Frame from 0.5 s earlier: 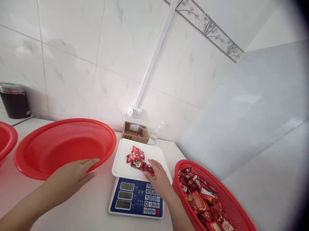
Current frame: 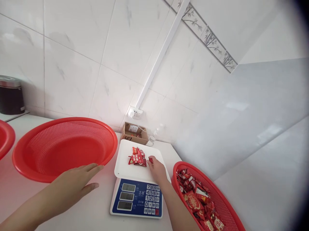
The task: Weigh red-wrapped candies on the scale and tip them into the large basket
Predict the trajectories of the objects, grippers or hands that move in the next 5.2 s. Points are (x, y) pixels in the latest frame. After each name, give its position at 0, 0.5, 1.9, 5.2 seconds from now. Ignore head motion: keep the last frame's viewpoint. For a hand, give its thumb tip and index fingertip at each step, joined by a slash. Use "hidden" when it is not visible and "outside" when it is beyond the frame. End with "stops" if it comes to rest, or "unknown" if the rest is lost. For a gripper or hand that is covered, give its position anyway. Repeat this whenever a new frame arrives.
bunch of dark red candies: (151, 160) (119, 134) (74, 167) (74, 167)
bunch of red and white candies: (138, 157) (138, 157) (137, 154) (74, 148)
left hand: (97, 181)/(103, 167) (96, 186)/(104, 170) (95, 188)/(103, 173) unknown
right hand: (149, 160)/(148, 158) (116, 133)/(116, 130) (133, 161)/(133, 152) (174, 180)/(173, 173)

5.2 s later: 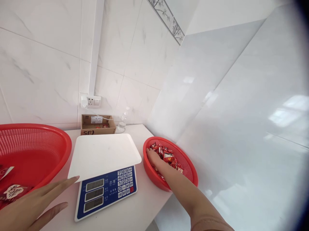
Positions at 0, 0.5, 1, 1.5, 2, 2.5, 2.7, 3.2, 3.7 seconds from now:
handful of small red candies: hidden (157, 145) (112, 148) (110, 151) (110, 155) (110, 155) (101, 159) stops
right hand: (146, 156)/(144, 151) (155, 144)/(156, 144) (109, 140)/(113, 139) (112, 138)/(115, 139) (116, 141)/(118, 139) (118, 149)/(118, 146) (108, 156)/(94, 152) (108, 153)/(104, 144) outside/(115, 222)

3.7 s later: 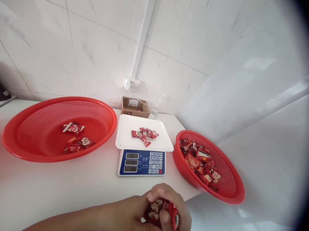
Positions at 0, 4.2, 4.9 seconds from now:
right hand: (167, 213)/(161, 191) (169, 137)/(168, 135) (181, 152)/(184, 146)

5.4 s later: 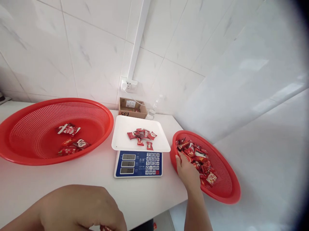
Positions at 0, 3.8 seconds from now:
left hand: outside (139, 142)/(138, 128)

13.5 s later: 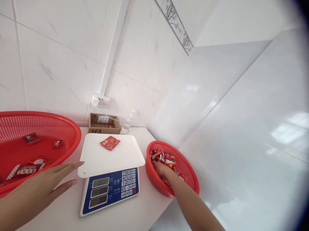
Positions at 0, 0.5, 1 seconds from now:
handful of shiny red candies: hidden (163, 162) (134, 151)

